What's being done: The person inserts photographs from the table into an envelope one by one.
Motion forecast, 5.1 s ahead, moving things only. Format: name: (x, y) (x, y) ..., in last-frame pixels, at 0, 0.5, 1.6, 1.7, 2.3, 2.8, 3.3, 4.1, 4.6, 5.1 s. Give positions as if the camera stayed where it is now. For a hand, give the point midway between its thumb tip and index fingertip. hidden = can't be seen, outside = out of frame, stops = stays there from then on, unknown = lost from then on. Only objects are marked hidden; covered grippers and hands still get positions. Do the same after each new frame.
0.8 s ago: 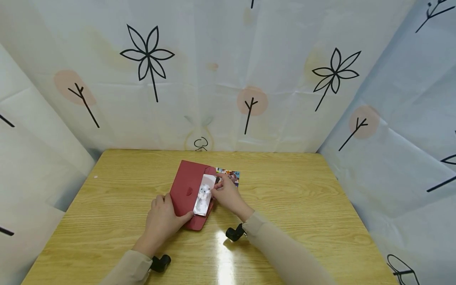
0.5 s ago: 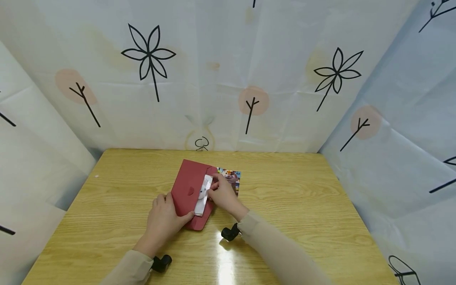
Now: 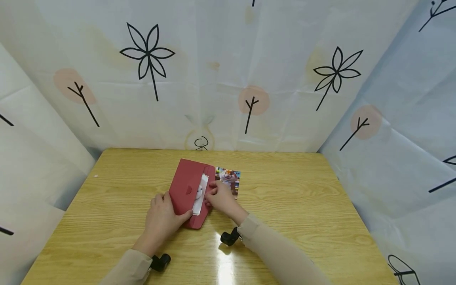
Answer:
colorful cartoon photograph: (228, 180) (228, 180) (228, 180) (228, 180) (227, 184) (228, 183) (228, 186) (236, 174) (223, 171) (215, 180)
right hand: (205, 190) (198, 192) (234, 174) (234, 175) (233, 178) (235, 178) (236, 179) (248, 167) (239, 164) (228, 170)

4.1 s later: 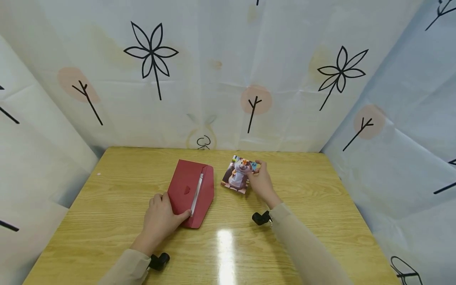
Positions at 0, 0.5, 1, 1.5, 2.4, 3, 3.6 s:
colorful cartoon photograph: (239, 174) (228, 171) (219, 179) (213, 186) (208, 189) (206, 191) (203, 194)
right hand: (251, 166) (241, 164) (231, 170) (224, 176) (219, 179) (211, 183) (206, 183)

